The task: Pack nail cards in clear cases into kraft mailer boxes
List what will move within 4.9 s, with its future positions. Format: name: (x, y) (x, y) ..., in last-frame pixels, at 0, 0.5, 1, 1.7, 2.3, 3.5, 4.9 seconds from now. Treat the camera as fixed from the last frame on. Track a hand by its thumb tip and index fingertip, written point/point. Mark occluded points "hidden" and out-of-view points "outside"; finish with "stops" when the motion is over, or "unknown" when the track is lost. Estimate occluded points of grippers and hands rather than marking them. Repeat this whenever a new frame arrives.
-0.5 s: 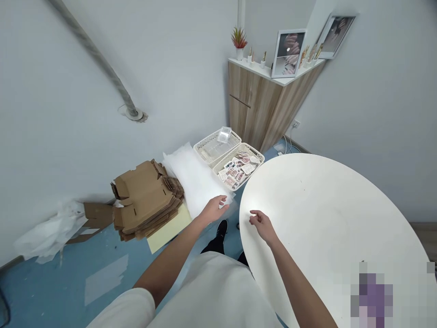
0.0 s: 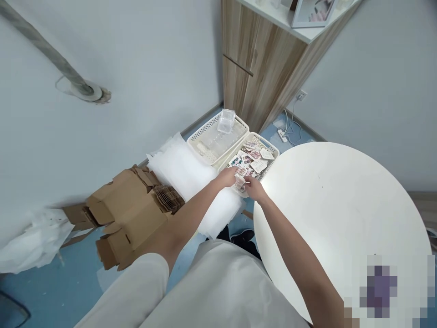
pink press-on nail card: (240, 179) (239, 182) (240, 177) (270, 203) (323, 277) (288, 236) (268, 211)
left hand: (234, 178)/(239, 170) (234, 185)/(235, 177) (233, 179)/(237, 173) (261, 200)/(263, 192) (316, 273)/(314, 260) (278, 242)/(285, 226) (262, 221)/(263, 203)
right hand: (244, 186)/(243, 178) (239, 186)/(243, 183) (243, 183)/(246, 175) (280, 210)/(280, 199) (343, 291)/(335, 271) (292, 252)/(298, 233) (272, 223)/(279, 214)

